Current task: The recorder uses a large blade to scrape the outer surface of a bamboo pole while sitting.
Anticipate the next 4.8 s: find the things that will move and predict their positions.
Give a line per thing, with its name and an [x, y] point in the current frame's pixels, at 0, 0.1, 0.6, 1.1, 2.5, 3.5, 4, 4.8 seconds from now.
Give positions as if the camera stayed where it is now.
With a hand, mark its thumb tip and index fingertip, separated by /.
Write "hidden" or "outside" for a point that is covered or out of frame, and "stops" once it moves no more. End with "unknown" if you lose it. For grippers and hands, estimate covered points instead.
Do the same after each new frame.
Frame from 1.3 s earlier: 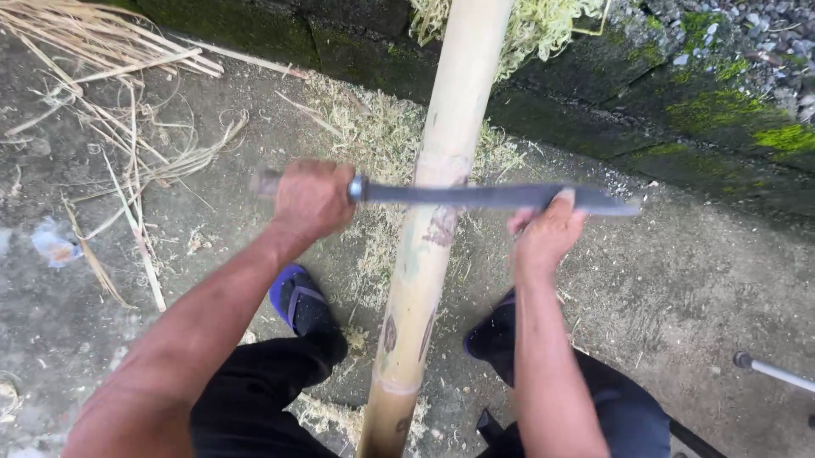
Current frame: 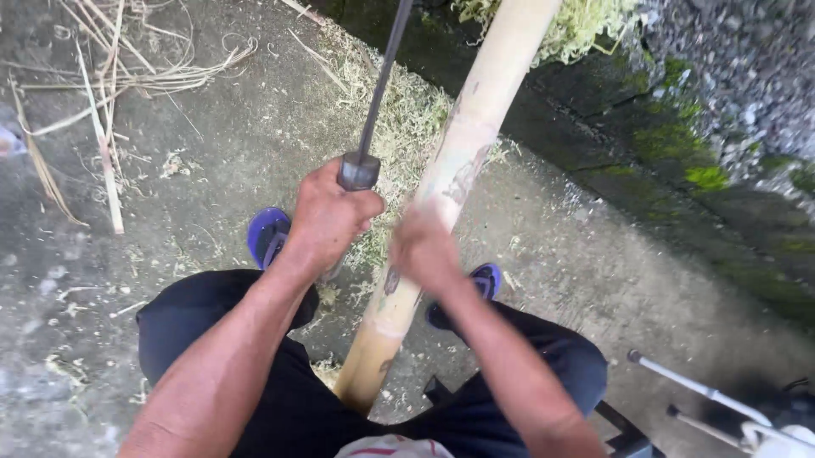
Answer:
machete with wooden handle: [369, 130] [364, 139] [355, 120] [370, 129] [389, 115] [423, 112] [426, 154] [432, 132]
left hand: [376, 204]/[372, 182] [374, 202]/[367, 184] [376, 184]/[370, 159] [384, 186]/[380, 166] [405, 181]/[398, 165] [446, 183]/[431, 169] [458, 180]/[460, 171] [448, 151]/[461, 161]
right hand: [394, 246]/[400, 237] [376, 299]/[381, 286] [518, 104]/[553, 73] [486, 221]/[504, 200] [481, 130]/[506, 122] [470, 143]/[492, 133] [460, 184]/[473, 172] [503, 273]/[508, 251]

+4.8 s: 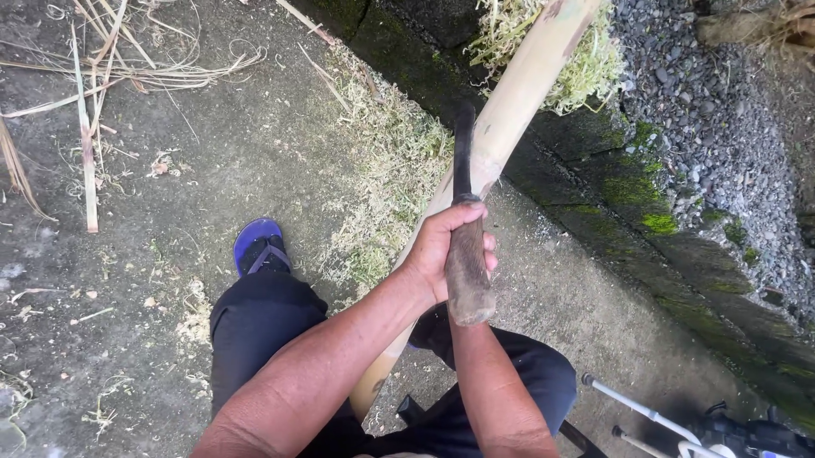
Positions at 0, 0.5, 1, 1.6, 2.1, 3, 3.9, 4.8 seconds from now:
machete with wooden handle: [463, 184] [479, 175] [451, 179] [433, 146] [490, 223] [476, 236] [494, 192] [507, 181]
left hand: [478, 205]/[484, 214] [488, 196]/[493, 205] [466, 260]/[458, 228] [460, 215]/[439, 206] [462, 283]/[457, 241] [444, 302]/[432, 265] [482, 203]/[452, 183] [507, 185]/[475, 162]
right hand: [491, 315]/[494, 293] [469, 228]/[472, 211] [453, 216]/[470, 190] [453, 188]/[458, 162] [507, 256]/[518, 234] [550, 264]/[563, 244] [541, 262]/[550, 244] [525, 264]/[524, 248]

